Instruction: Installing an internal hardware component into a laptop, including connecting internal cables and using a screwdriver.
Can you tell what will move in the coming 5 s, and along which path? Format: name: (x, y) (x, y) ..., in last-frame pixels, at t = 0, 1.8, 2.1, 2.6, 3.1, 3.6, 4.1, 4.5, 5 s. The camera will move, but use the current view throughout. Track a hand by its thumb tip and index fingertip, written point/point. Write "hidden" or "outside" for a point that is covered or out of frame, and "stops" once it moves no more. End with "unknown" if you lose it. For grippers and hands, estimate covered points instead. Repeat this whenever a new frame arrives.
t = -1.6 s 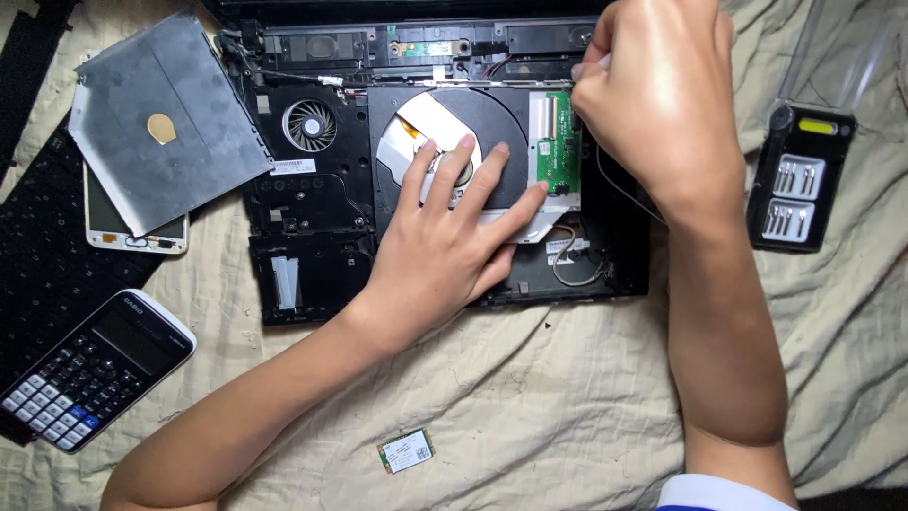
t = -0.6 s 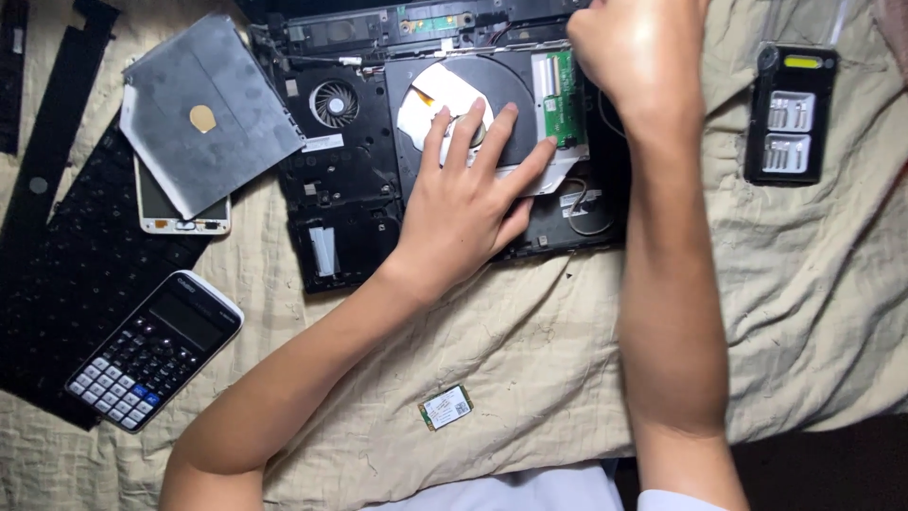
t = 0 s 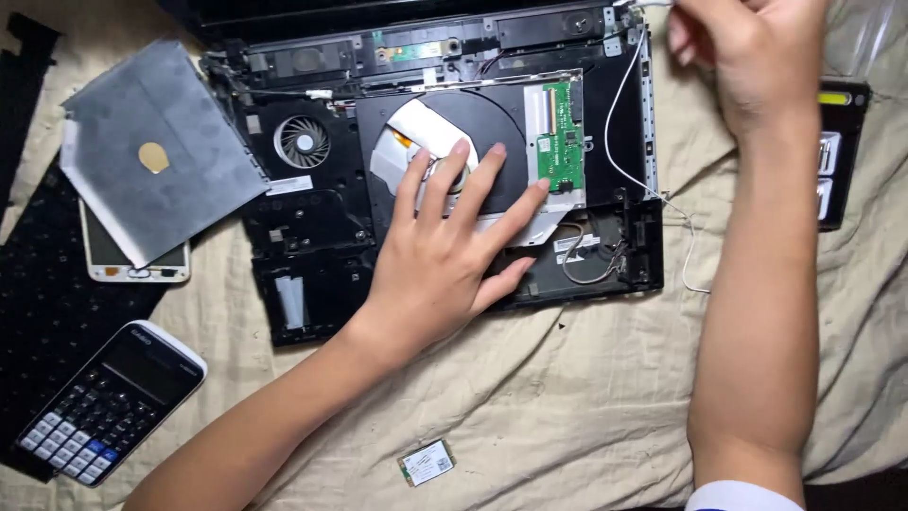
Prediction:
white precision screwdriver: (658, 3) hidden (604, 3) (600, 5) outside (521, 54) (555, 96) (668, 52) (605, 104)
left hand: (534, 258)/(544, 185) (568, 153)/(559, 83) (548, 95)/(564, 79) (512, 113)/(528, 88) (506, 107)/(527, 77) (464, 75)/(486, 79) (453, 107)/(460, 136) (464, 94)/(480, 97) (452, 90)/(461, 112)

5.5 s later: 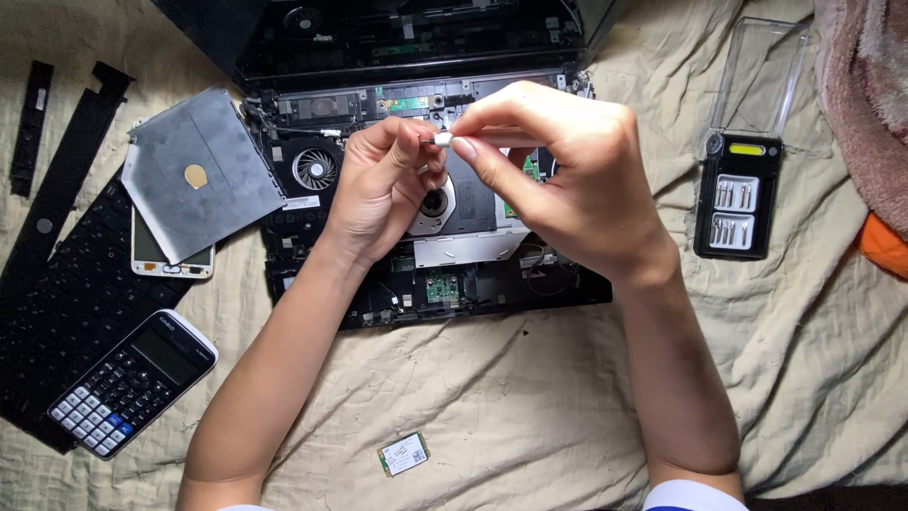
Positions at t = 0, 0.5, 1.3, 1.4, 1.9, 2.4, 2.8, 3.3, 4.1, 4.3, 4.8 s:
white precision screwdriver: (490, 139) (440, 132) (442, 129) (442, 129) (454, 138) (535, 202) (518, 205) hidden hidden hidden hidden
left hand: (410, 133)/(427, 145) (409, 123)/(432, 137) (416, 126)/(428, 142) (417, 127)/(430, 139) (420, 150)/(449, 131) (317, 93)/(425, 81) (308, 97)/(421, 83) (316, 96)/(423, 85) (495, 227)/(512, 192) (506, 221)/(509, 209) (515, 216)/(520, 210)
right hand: (456, 142)/(457, 134) (451, 133)/(448, 132) (452, 131)/(449, 131) (451, 132)/(449, 130) (461, 137)/(461, 133) (536, 207)/(531, 210) (535, 201)/(547, 212) (535, 202)/(550, 212) (503, 184)/(529, 173) (497, 198)/(531, 182) (545, 216)/(532, 220)

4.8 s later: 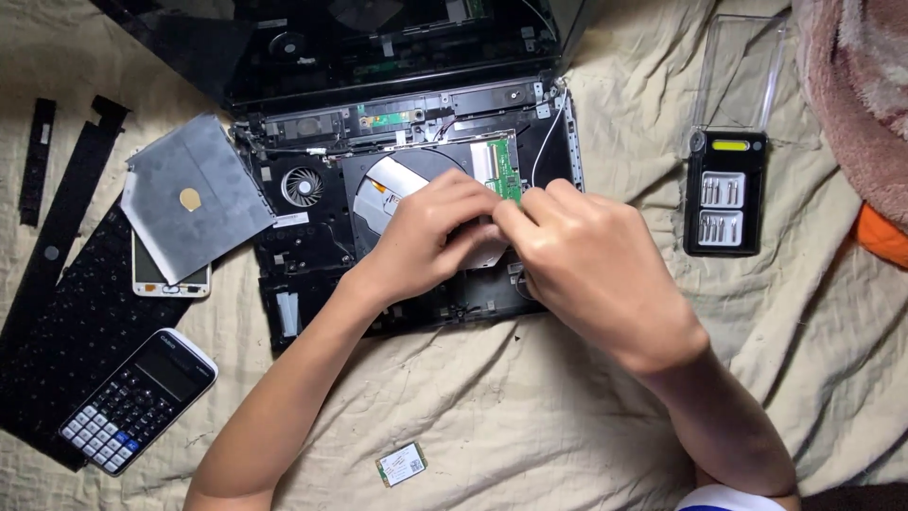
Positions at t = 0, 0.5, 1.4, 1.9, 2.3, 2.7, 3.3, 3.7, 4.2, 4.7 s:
left hand: (498, 224)/(503, 217) (494, 219)/(498, 218) (495, 213)/(494, 213) (500, 225)/(504, 210) (492, 215)/(495, 216) (492, 218)/(504, 212) (492, 218)/(500, 215) (501, 226)/(508, 209) (499, 222)/(499, 223) (458, 193)/(481, 135)
right hand: (526, 222)/(513, 227) (487, 239)/(508, 226) (480, 229)/(512, 213) (489, 213)/(524, 228) (463, 225)/(517, 222) (525, 213)/(526, 240) (491, 233)/(519, 232) (492, 209)/(517, 227) (503, 218)/(517, 225) (487, 214)/(539, 227)

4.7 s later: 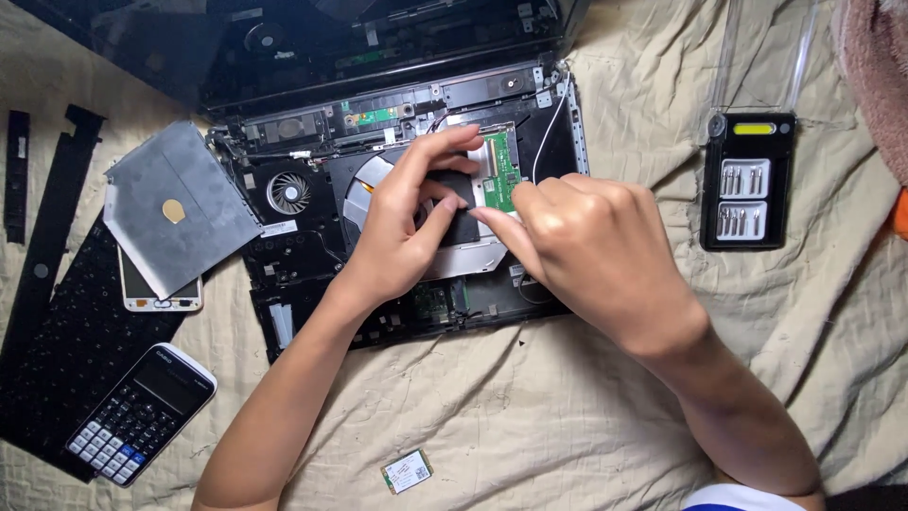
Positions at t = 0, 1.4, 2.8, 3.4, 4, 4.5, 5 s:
left hand: (450, 196)/(472, 133) (441, 200)/(480, 149) (443, 209)/(481, 161) (451, 200)/(482, 164) unknown
right hand: (482, 218)/(539, 232) (497, 217)/(504, 204) (516, 228)/(511, 234) (506, 217)/(501, 228) (501, 218)/(511, 214) (497, 208)/(515, 215) (510, 206)/(518, 215)

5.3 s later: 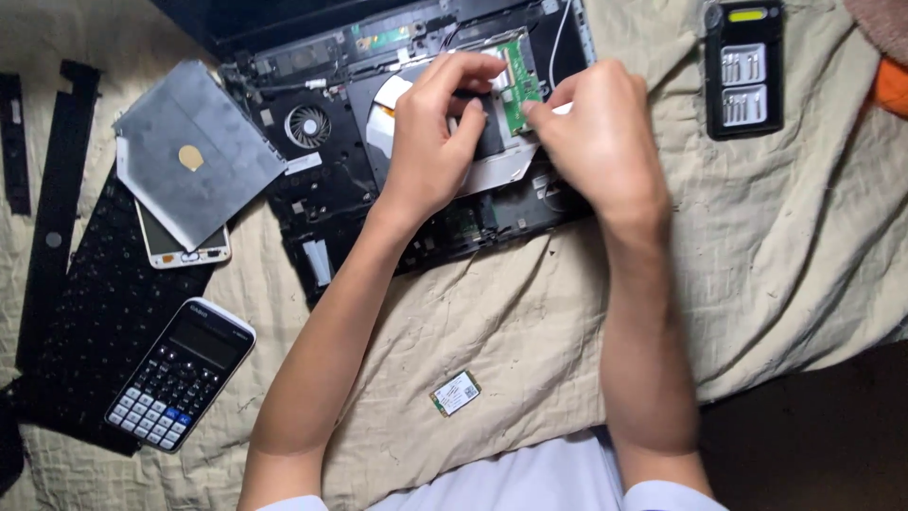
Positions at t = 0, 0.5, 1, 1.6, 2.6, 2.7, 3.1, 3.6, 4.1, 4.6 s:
white precision screwdriver: (559, 109) (538, 110) (521, 129) (539, 117) (647, 99) (640, 106) (613, 117) (601, 118) (586, 118) (573, 132)
silver metal optical drive cover: (194, 155) (194, 155) (194, 155) (194, 155) (194, 155) (194, 155) (199, 150) (207, 150) (198, 154) (220, 115)
left hand: (468, 107)/(502, 76) (467, 114)/(501, 74) (468, 117)/(502, 75) (468, 116)/(500, 72) (375, 95)/(396, 54) (325, 115)/(330, 87) (249, 192)/(115, 60) (270, 204)/(160, 49) (180, 137)/(104, 41) (168, 81)/(69, 22)
right hand: (524, 108)/(545, 119) (524, 113)/(538, 94) (536, 128)/(539, 127) (527, 113)/(542, 129) (635, 83)/(649, 78) (627, 90)/(640, 82) (592, 107)/(597, 105) (578, 111)/(583, 108) (561, 113)/(567, 108) (546, 128)/(554, 118)

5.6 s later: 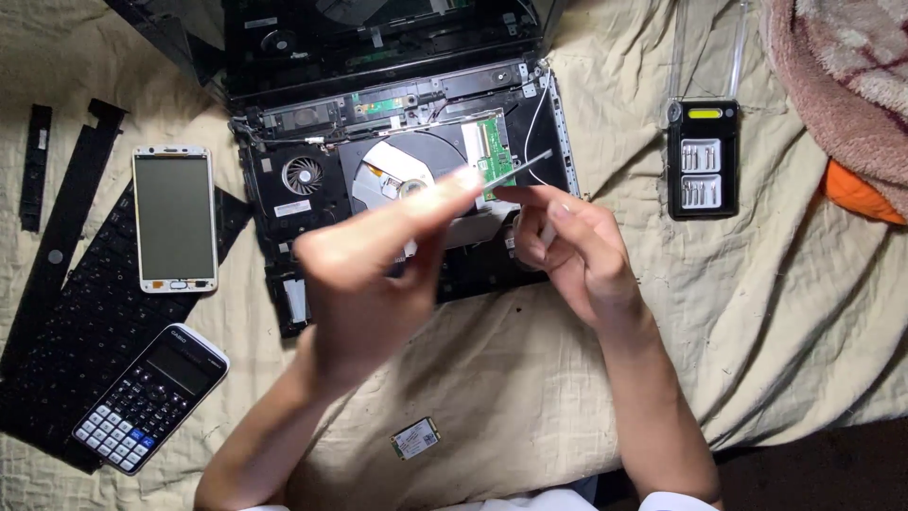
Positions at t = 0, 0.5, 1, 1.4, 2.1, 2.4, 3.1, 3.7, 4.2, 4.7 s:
white precision screwdriver: (548, 233) (579, 226) (594, 220) (589, 214) (548, 244) (510, 262) (548, 240) (555, 232) (555, 225) (563, 223)
silver metal optical drive cover: (504, 177) (490, 196) (483, 208) (472, 212) (465, 139) (491, 118) (476, 172) stops
left hand: (441, 207)/(461, 181) (521, 255)/(565, 225) (526, 274)/(535, 189) (488, 310)/(496, 154) (447, 192)/(485, 87) (476, 163)/(496, 95) (454, 262)/(483, 135) (459, 254)/(493, 138) (464, 257)/(493, 136) (466, 254)/(490, 139)
right hand: (542, 214)/(499, 198) (556, 203)/(543, 211) (554, 202)/(549, 176) (531, 217)/(550, 159) (524, 239)/(524, 213) (492, 263)/(497, 244) (517, 245)/(528, 250) (525, 226)/(527, 221) (526, 206)/(524, 196) (535, 212)/(523, 190)

